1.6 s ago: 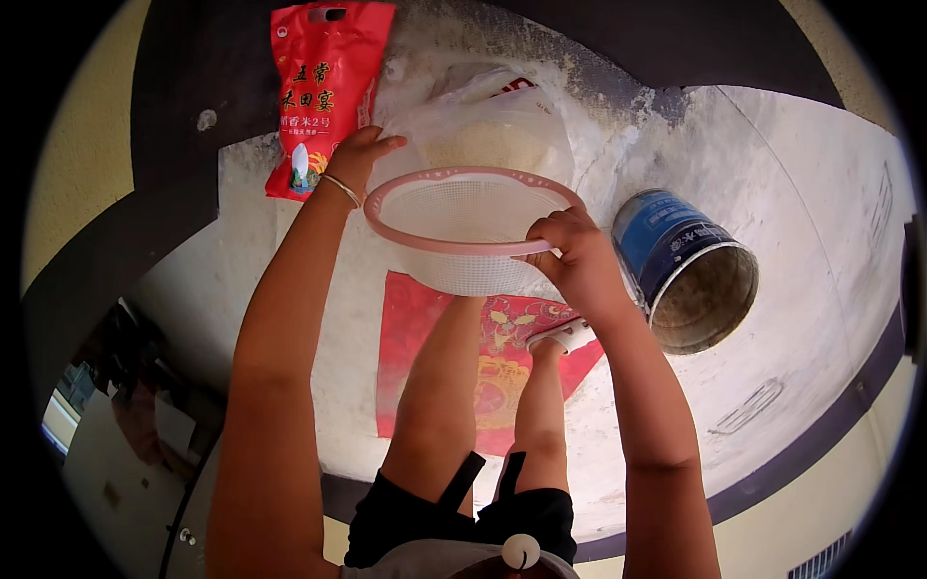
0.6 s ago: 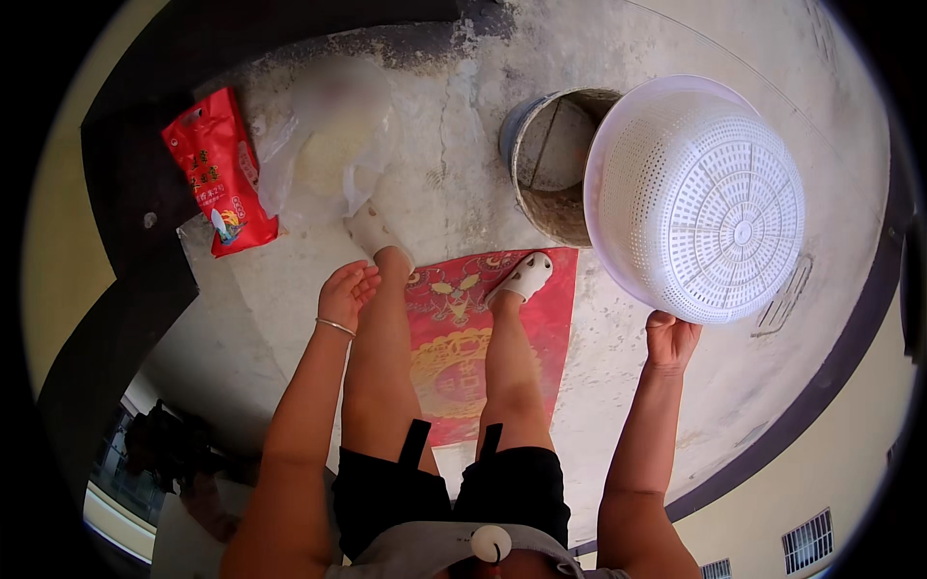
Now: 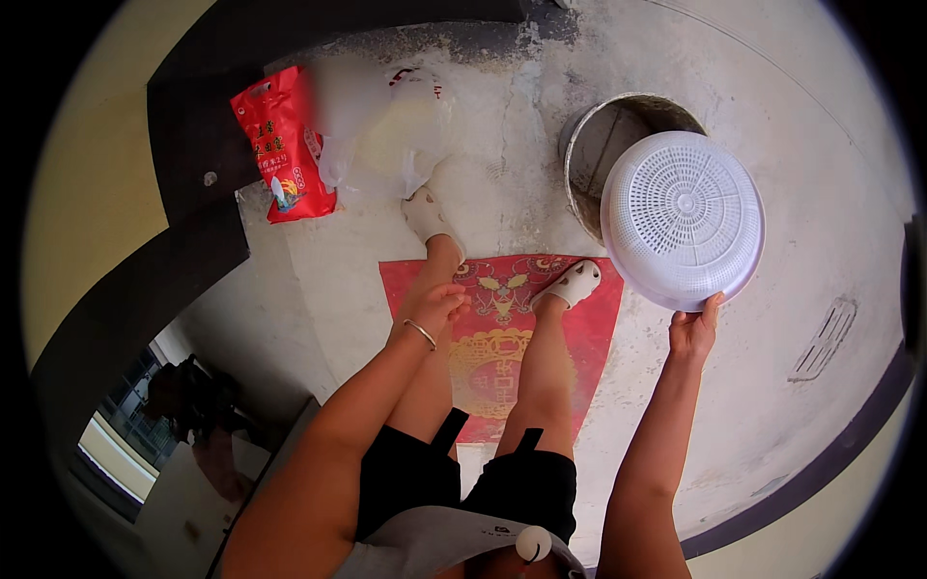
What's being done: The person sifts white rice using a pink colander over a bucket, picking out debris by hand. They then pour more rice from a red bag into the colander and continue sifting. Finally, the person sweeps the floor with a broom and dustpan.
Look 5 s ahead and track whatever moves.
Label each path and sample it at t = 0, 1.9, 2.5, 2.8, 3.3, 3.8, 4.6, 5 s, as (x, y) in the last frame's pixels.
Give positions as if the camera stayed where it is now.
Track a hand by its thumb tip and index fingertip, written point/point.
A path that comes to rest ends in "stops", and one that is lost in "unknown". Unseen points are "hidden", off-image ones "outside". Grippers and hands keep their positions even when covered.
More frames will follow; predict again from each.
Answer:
pink and white colander: (682, 220) (319, 294) (322, 401) (355, 417) (389, 454) (365, 489) (292, 454) (256, 444)
clear plastic bag of rice: (388, 138) (274, 272) (352, 338) (358, 344) (366, 410) (335, 435) (272, 419) (241, 413)
red rice bag: (284, 145) (284, 145) (284, 145) (287, 142) (159, 208) (167, 211) (156, 302) (164, 323)
left hand: (459, 292)/(460, 286) (295, 370)/(304, 356) (337, 436)/(343, 444) (374, 446)/(376, 452) (407, 476)/(409, 480) (373, 513)/(370, 516) (296, 459)/(296, 461) (262, 453)/(259, 454)
right hand: (722, 293)/(712, 280) (209, 190)/(208, 188) (289, 77)/(288, 49) (260, 84)/(264, 81) (166, 192)/(167, 192) (178, 197)/(178, 199) (151, 296)/(152, 299) (159, 322)/(161, 325)

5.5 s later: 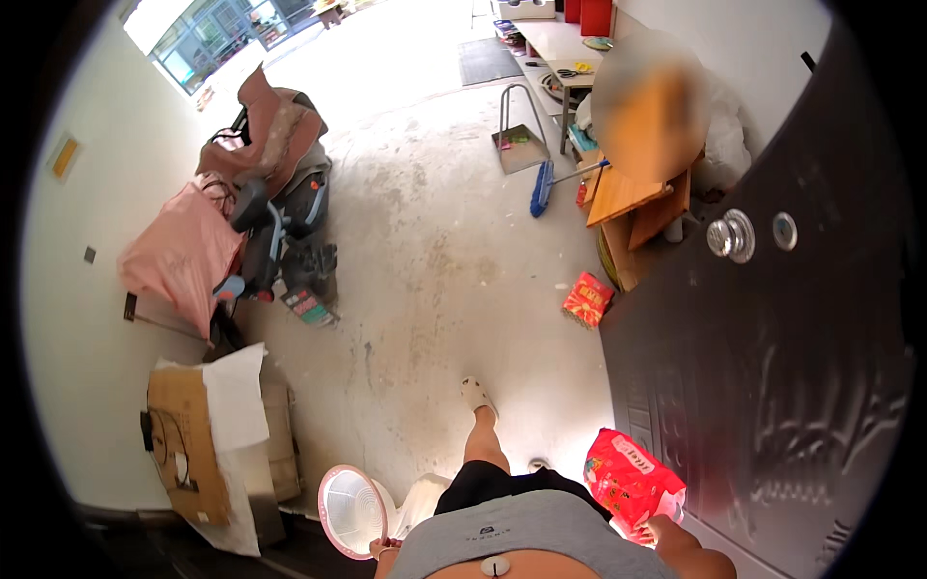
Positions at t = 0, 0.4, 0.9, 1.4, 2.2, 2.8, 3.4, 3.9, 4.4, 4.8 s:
pink and white colander: (355, 511) (307, 398) (278, 250) (317, 152) (384, 54) (429, 39) (448, 49) (434, 53) (482, 64) (486, 74)
clear plastic bag of rice: (420, 502) (383, 415) (347, 299) (358, 215) (402, 114) (445, 92) (459, 100) (450, 98) stops
red rice bag: (632, 482) (611, 408) (548, 246) (537, 97) (501, 24) (489, 38) (497, 56) (491, 60) (501, 97) (501, 97)
left hand: (378, 536)/(382, 540) (329, 449)/(334, 452) (290, 299)/(294, 301) (316, 197)/(318, 197) (375, 86)/(377, 86) (421, 64)/(423, 64) (440, 71)/(445, 75) (424, 74)/(428, 78) (465, 78)/(465, 83) (469, 87)/(461, 94)
right hand: (641, 515)/(638, 521) (613, 421)/(609, 428) (578, 233)/(575, 236) (572, 92)/(569, 96) (528, 5)/(527, 10) (511, 26)/(511, 29) (504, 52)/(504, 54) (494, 59)/(493, 61) (499, 102)/(502, 107) (493, 108)/(491, 113)

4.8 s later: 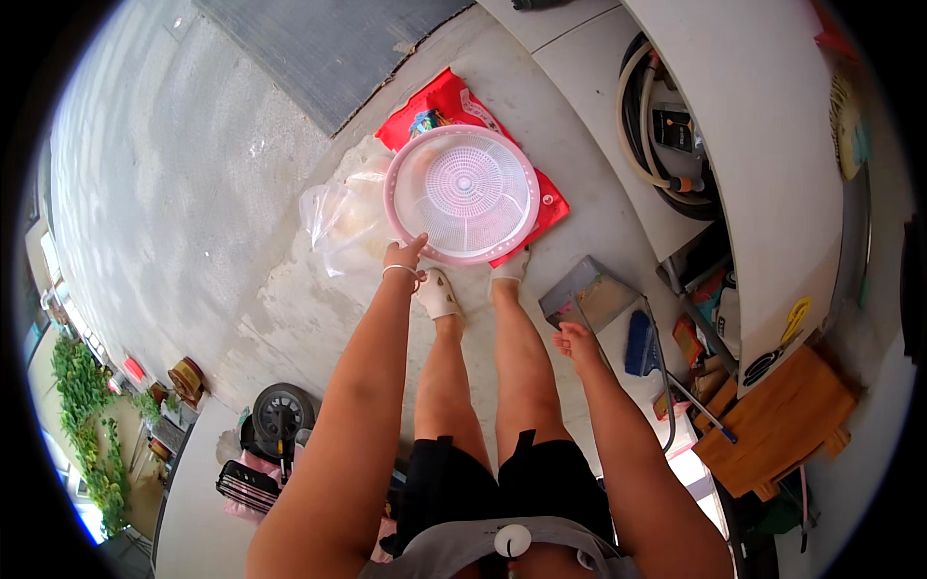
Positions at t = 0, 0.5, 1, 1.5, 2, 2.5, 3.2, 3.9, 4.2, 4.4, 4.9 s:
pink and white colander: (462, 193) (473, 230) stops
blue broom: (642, 345) (642, 345) (642, 345) (642, 345) (635, 344) (642, 399) (890, 221) hidden hidden outside (709, 43)
gray long-handled dustpan: (589, 297) (589, 297) (589, 297) (589, 297) (583, 300) (567, 346) (480, 188) (494, 112) (509, 125) (526, 119) (544, 121)
left hand: (422, 234)/(407, 245) (393, 321)/(384, 320) (396, 362)/(381, 334) (634, 457)/(662, 428) (621, 454)/(616, 431) (634, 552)/(622, 541) unknown
right hand: (562, 326)/(557, 323) (546, 415)/(541, 411) (527, 490)/(525, 489) (700, 416)/(704, 409) (660, 432)/(659, 430) (630, 531)/(637, 515) (768, 572)/(802, 538) unknown

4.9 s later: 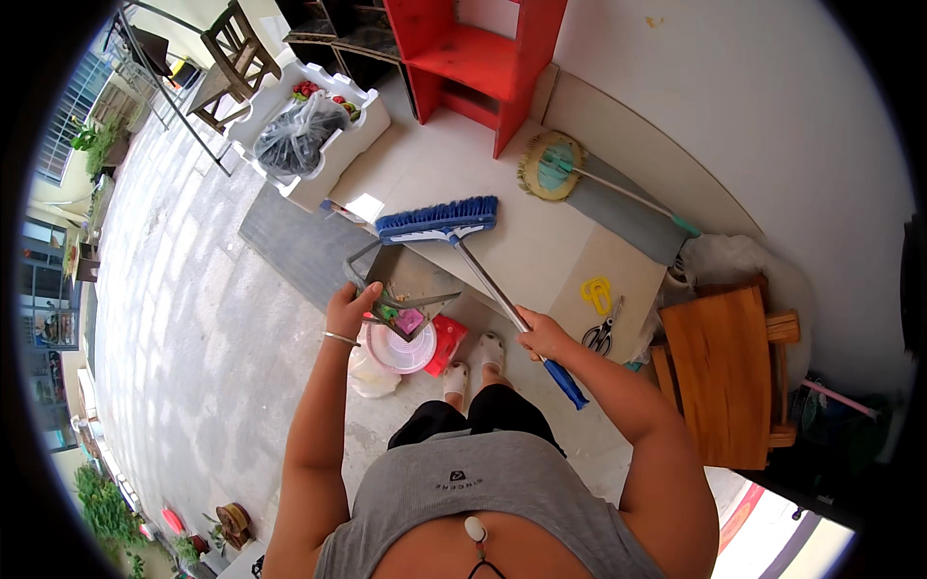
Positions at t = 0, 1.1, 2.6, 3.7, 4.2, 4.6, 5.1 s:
blue broom: (439, 221) (426, 220) (472, 314) (589, 569) outside (599, 578) (699, 562)
gray long-handled dustpan: (410, 287) (419, 287) (412, 321) (608, 457) (665, 492) (682, 497) (697, 497)
left hand: (376, 285)/(373, 294) (378, 278)/(370, 298) (404, 335)/(385, 351) (660, 515)/(656, 507) (699, 541)/(701, 533) (719, 544)/(719, 540) (737, 533)/(737, 527)
right hand: (520, 339)/(518, 305) (450, 309)/(452, 318) (526, 469)/(527, 452) outside outside outside outside

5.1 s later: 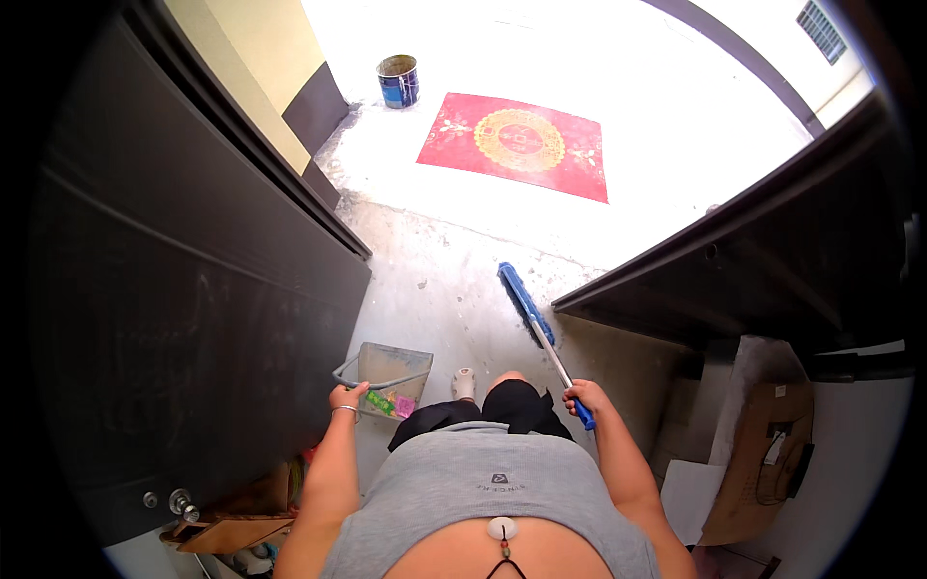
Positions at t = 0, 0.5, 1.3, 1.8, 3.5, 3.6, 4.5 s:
blue broom: (526, 305) (525, 181) (533, 114) (505, 111) (326, 125) (327, 126) (402, 62)
gray long-handled dustpan: (391, 381) (408, 236) (409, 170) (407, 160) (388, 172) (390, 172) (398, 160)
left hand: (367, 383)/(358, 388) (385, 258)/(375, 264) (396, 189)/(388, 194) (390, 169)/(385, 172) (407, 169)/(398, 171) (405, 172)/(397, 173) (382, 159)/(388, 167)
right hand: (565, 393)/(566, 392) (555, 221)/(556, 222) (553, 124)/(555, 126) (495, 122)/(496, 121) (361, 115)/(360, 123) (358, 117)/(357, 127) (420, 57)/(421, 56)

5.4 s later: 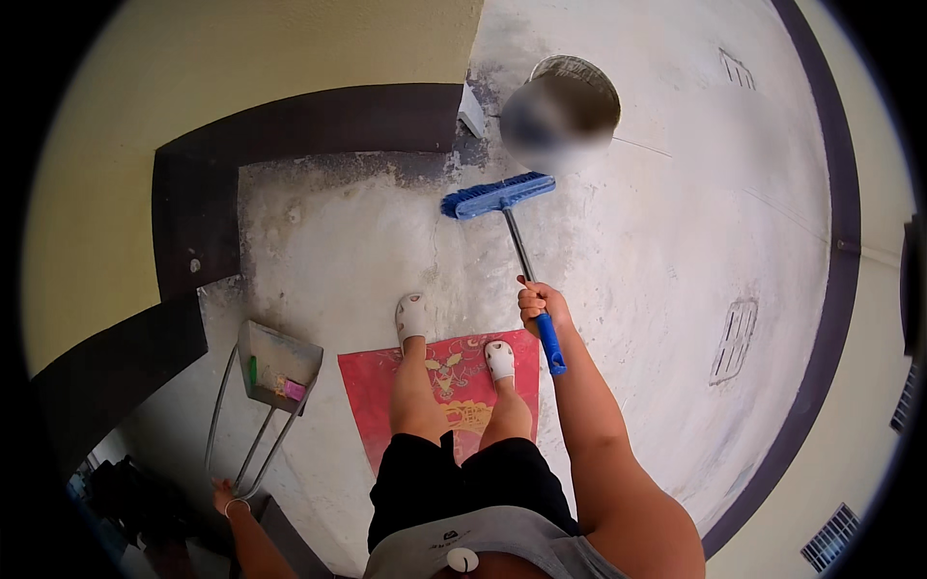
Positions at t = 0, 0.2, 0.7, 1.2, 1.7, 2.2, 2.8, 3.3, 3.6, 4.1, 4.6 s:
blue broom: (500, 195) (463, 240) (288, 358) (444, 316) (430, 339) (391, 374) (547, 340) (527, 406) (560, 377) (600, 293) (544, 238)
gray long-handled dustpan: (280, 368) (290, 382) (376, 457) (396, 466) (379, 452) (392, 450) (454, 472) (500, 501) (507, 508) (515, 452) (531, 356)
left hand: (211, 474)/(227, 479) (236, 524)/(250, 530) (350, 572)/outside (382, 572)/outside (365, 562)/(378, 568) (373, 574)/(388, 578) outside outside outside (508, 566)/(518, 568) (504, 497)/(516, 500)
right hand: (529, 281)/(523, 276) (521, 342)/(508, 331) (359, 388)/(359, 382) (526, 408)/(525, 376) (523, 404)/(516, 381) (477, 438)/(463, 415) (617, 421)/(609, 396) (601, 421)/(589, 405) (631, 418)/(620, 397) (660, 350)/(650, 331) (602, 283)/(590, 271)

